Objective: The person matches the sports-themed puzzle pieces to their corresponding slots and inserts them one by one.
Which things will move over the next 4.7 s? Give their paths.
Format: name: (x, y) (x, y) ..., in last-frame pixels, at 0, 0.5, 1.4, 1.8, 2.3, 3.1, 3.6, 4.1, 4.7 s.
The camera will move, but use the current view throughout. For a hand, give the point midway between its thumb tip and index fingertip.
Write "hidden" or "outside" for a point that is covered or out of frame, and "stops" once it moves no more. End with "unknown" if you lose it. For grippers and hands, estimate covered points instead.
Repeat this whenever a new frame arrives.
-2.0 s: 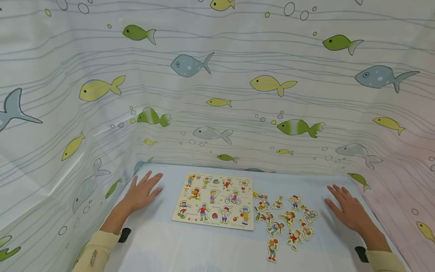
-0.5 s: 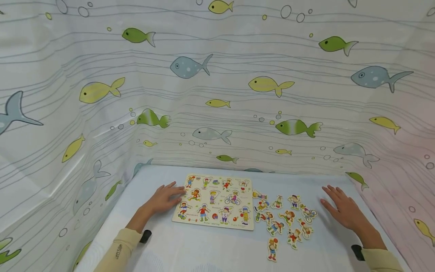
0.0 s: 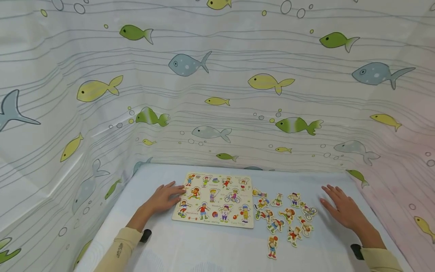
right hand: (319, 195) (317, 193) (295, 192) (283, 192) (272, 193) (259, 194) (253, 195) stops

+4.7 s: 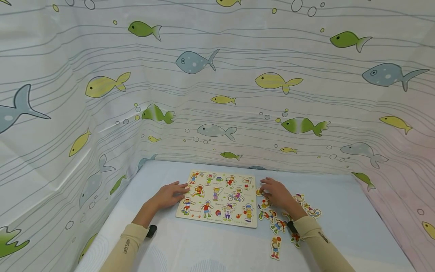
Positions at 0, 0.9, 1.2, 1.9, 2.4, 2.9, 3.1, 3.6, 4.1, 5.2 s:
puzzle piece of blond child in purple: (260, 192) (258, 188) (254, 186) (242, 188) (231, 190) (223, 190) (219, 190) (217, 192) stops
right hand: (259, 195) (255, 191) (250, 189) (236, 191) (225, 190) (216, 191) (213, 192) (210, 194) stops

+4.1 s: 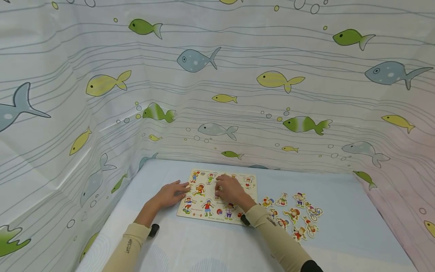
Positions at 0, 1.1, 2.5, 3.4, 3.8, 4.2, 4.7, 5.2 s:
right hand: (212, 194) (212, 193) (231, 186) (252, 186) (260, 187) (266, 191) (272, 194) (278, 198)

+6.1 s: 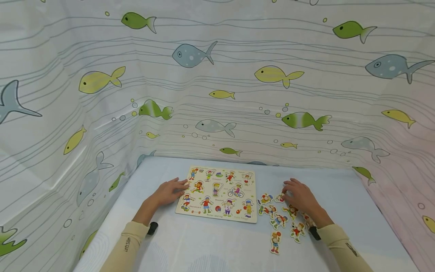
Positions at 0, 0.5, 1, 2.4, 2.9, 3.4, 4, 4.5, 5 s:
puzzle piece of child in green: (281, 197) (281, 197) (280, 194) (263, 184) (251, 182) (240, 180) (227, 177) (220, 175) (217, 176)
right hand: (280, 197) (281, 197) (280, 194) (262, 185) (248, 183) (238, 181) (225, 178) (220, 177) (216, 176)

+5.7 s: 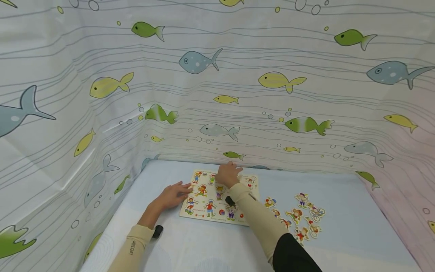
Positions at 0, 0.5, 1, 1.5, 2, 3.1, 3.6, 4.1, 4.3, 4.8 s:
right hand: (215, 178) (211, 177) (209, 178) (208, 178) (210, 177) (218, 172) (223, 174) (233, 178) (237, 181) (251, 186)

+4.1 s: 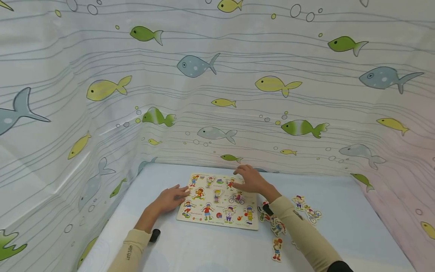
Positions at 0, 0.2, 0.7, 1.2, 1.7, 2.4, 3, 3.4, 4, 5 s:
right hand: (230, 181) (234, 184) (248, 189) (259, 192) (270, 194) (289, 200) (295, 205) (296, 204) (297, 205) (291, 201)

